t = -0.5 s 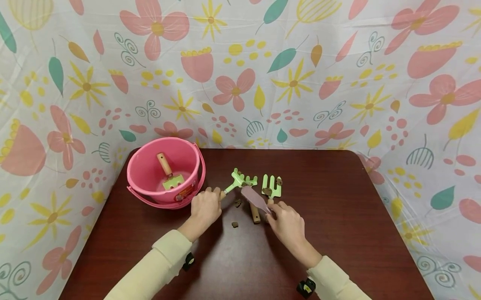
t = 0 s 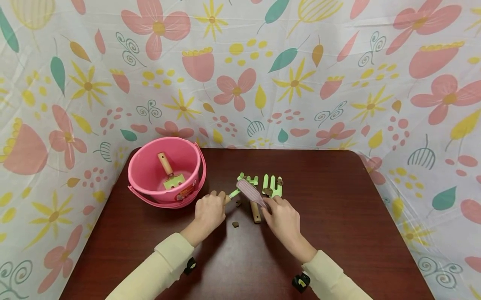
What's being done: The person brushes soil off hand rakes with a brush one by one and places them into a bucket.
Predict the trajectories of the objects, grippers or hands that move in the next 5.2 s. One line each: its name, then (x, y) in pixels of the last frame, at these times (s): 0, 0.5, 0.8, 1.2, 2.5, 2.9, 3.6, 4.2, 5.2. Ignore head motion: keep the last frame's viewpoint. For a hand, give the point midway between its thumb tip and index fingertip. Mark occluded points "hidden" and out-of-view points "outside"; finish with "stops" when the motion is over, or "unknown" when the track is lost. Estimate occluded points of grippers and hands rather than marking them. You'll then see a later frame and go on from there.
pink scrubbing brush: (252, 193) (252, 193) (254, 196) (256, 199) (253, 195) (256, 198) (258, 201) (266, 198) (268, 189)
right hand: (271, 204) (270, 205) (272, 207) (275, 211) (273, 207) (275, 210) (278, 211) (287, 208) (288, 200)

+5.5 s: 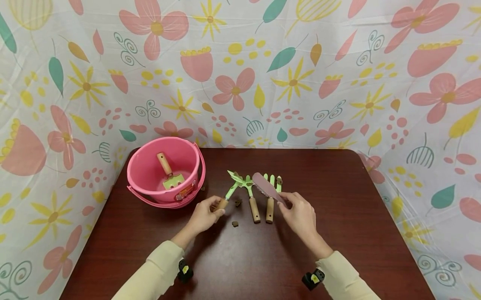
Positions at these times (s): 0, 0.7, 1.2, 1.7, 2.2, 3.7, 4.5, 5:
pink scrubbing brush: (267, 187) (264, 186) (257, 188) (254, 191) (256, 192) (254, 194) (261, 195) (263, 195)
green hand rake with wooden handle: (229, 194) (233, 200) (236, 207) (234, 207) (234, 208) (237, 212) stops
left hand: (232, 207) (238, 214) (239, 222) (238, 223) (238, 225) (238, 228) stops
right hand: (287, 199) (283, 198) (277, 199) (274, 203) (276, 203) (275, 205) (281, 204) (284, 205)

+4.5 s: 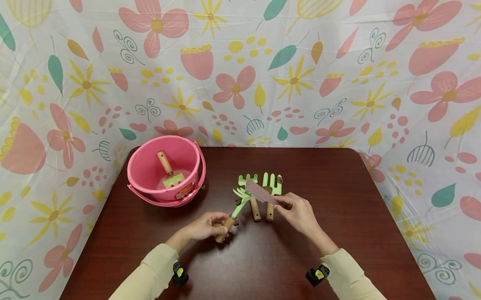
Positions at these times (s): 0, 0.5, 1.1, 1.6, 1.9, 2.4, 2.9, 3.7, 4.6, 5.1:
pink scrubbing brush: (262, 193) (264, 194) (263, 197) (265, 196) (267, 195) (273, 190) (275, 191) (277, 192) (279, 193) (280, 195)
green hand rake with wooden handle: (237, 212) (236, 212) (232, 209) (231, 210) (231, 209) (229, 205) (232, 205) (228, 194) (208, 171) (187, 161)
left hand: (238, 227) (237, 227) (233, 225) (232, 226) (233, 224) (231, 217) (229, 213) (221, 197) (199, 173) (177, 165)
right hand: (282, 203) (284, 203) (284, 205) (286, 205) (287, 204) (293, 201) (295, 201) (297, 202) (299, 203) (301, 205)

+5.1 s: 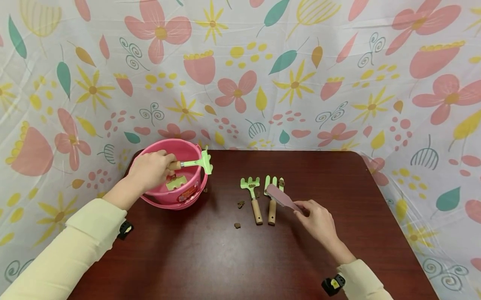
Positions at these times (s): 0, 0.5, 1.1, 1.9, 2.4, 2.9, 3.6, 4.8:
green hand rake with wooden handle: (189, 164) (172, 165) (165, 165) (172, 174) (173, 176) (168, 183) (167, 179) (167, 179)
left hand: (180, 167) (162, 167) (156, 167) (166, 171) (167, 172) (170, 179) (161, 169) (209, 162)

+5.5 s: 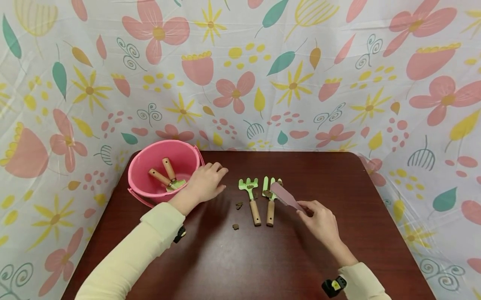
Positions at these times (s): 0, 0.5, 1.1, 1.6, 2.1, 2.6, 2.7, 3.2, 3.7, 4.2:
left hand: (234, 178) (243, 192) (252, 205) (259, 208) (261, 207) (263, 209) (264, 210) (257, 208) (255, 204) (254, 200)

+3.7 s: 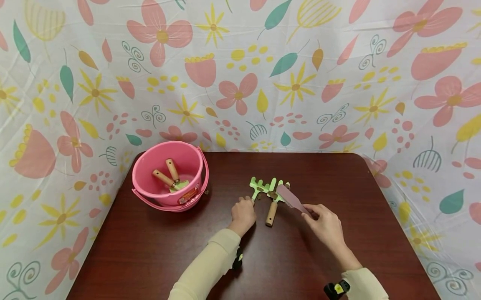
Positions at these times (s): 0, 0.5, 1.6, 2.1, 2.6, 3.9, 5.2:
pink scrubbing brush: (290, 198) (291, 199) (289, 198) (281, 197) (277, 194) (258, 196) (258, 197)
green hand rake with wooden handle: (253, 198) (252, 197) (246, 194) (242, 195) (239, 197) (240, 202) (238, 198)
left hand: (258, 205) (257, 201) (248, 202) (242, 204) (239, 206) (240, 210) (238, 205)
right hand: (311, 210) (311, 211) (309, 210) (301, 208) (296, 205) (279, 207) (277, 207)

